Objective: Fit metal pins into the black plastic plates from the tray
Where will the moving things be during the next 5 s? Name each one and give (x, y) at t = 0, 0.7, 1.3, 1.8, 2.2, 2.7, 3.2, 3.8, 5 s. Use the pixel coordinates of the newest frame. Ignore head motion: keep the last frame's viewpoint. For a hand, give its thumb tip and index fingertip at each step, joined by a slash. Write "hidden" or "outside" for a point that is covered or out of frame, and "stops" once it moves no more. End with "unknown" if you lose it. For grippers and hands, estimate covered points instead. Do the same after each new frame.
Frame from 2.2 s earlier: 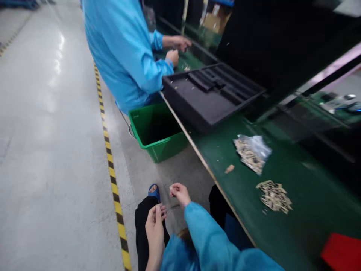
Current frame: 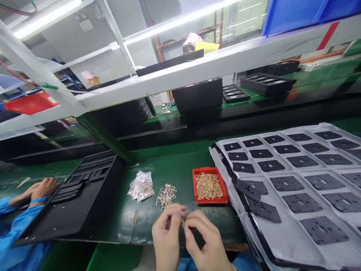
black plastic plate: (247, 189) (247, 189) (245, 187) (225, 193) (223, 200) (226, 201) (221, 206) (222, 216) (214, 217)
small metal pin: (183, 220) (216, 221) (224, 208) (231, 197) (224, 201) hidden hidden hidden hidden
left hand: (175, 207)/(179, 214) (210, 187)/(213, 175) (244, 187)/(231, 185) (226, 194)/(228, 193) (222, 207)/(226, 197) (221, 205)/(227, 198) (209, 193)/(219, 212) (206, 197)/(215, 224) (208, 219)/(217, 221)
right hand: (190, 228)/(184, 233) (222, 213)/(215, 228) unknown

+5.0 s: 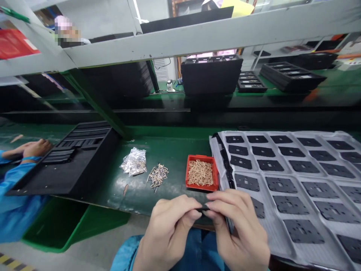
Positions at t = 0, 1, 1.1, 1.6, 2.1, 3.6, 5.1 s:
black plastic plate: (203, 209) (201, 238) (205, 241) (220, 230) (231, 234) (181, 127) (181, 127)
small metal pin: hidden hidden hidden hidden hidden (155, 187) (170, 185)
left hand: (197, 210)/(205, 213) (199, 244)/(216, 240) (205, 243)/(219, 239) (218, 264)/(230, 243) (225, 245)/(241, 242) (158, 185)/(156, 185) (164, 184)/(168, 183)
right hand: (214, 205)/(207, 210) (224, 239)/(217, 245) (227, 238)/(218, 242) (239, 246)/(230, 242) (216, 230)/(220, 230) (187, 212)/(182, 216) (174, 188)/(171, 192)

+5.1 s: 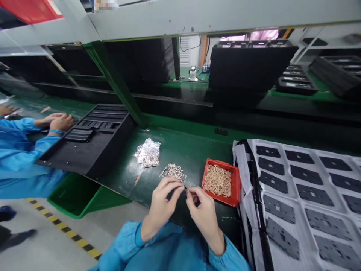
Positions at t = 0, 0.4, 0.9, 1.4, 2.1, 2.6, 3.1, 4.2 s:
black plastic plate: (282, 239) (282, 239) (282, 239) (294, 236) (254, 243) (258, 249) (261, 255) outside
small metal pin: (185, 188) (198, 189) (204, 198) outside (268, 242) (266, 243) hidden hidden
left hand: (179, 186)/(184, 186) (167, 171)/(170, 173) (197, 192)/(200, 183) (286, 234)/(285, 231) (252, 243)/(259, 245) (252, 252)/(276, 251) (249, 237)/(258, 252) (262, 240)/(246, 253)
right hand: (189, 192)/(185, 196) (203, 196)/(199, 195) (213, 202)/(206, 206) outside (269, 245)/(264, 250) (270, 248)/(267, 256) (272, 255)/(273, 255) outside

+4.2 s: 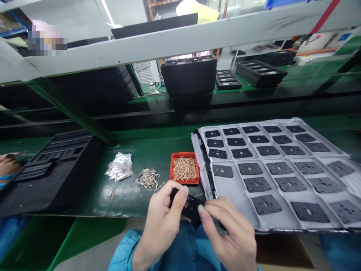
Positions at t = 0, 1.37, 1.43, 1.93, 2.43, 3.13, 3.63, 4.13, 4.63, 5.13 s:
black plastic plate: (191, 207) (181, 236) (178, 240) (175, 248) (176, 253) (168, 149) (167, 130) stops
small metal pin: (199, 196) (199, 196) (199, 196) (199, 196) (199, 196) (199, 196) (199, 196) (192, 197) (185, 199) (186, 203)
left hand: (186, 187)/(183, 203) (177, 243)/(185, 238) (174, 246)/(185, 243) (179, 245)/(192, 246) (183, 265)/(201, 264) (170, 169)/(176, 175) (167, 139)/(165, 138) (199, 197)/(196, 195) (185, 200)/(183, 199) (186, 200)/(184, 199)
right hand: (202, 211)/(200, 215) (197, 232)/(200, 235) (200, 239)/(199, 242) (206, 241)/(200, 241) (217, 264)/(210, 250) (205, 207)/(204, 198) unknown

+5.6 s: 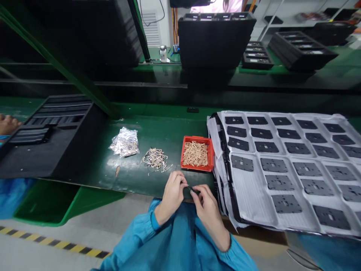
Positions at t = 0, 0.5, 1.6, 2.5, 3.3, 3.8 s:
black plastic plate: (242, 163) (242, 163) (242, 163) (242, 163) (245, 163) (232, 183)
small metal pin: (191, 188) (188, 189) (189, 196) (185, 174) (259, 220) (256, 182)
left hand: (189, 182)/(187, 179) (189, 187)/(187, 186) (181, 199)/(192, 192) (140, 158)/(156, 152) (247, 170)/(243, 159) (229, 180)/(232, 179)
right hand: (194, 191)/(191, 190) (194, 192)/(191, 193) (192, 196)/(187, 205) (184, 181)/(182, 180) (271, 217)/(260, 222) (250, 189)/(248, 192)

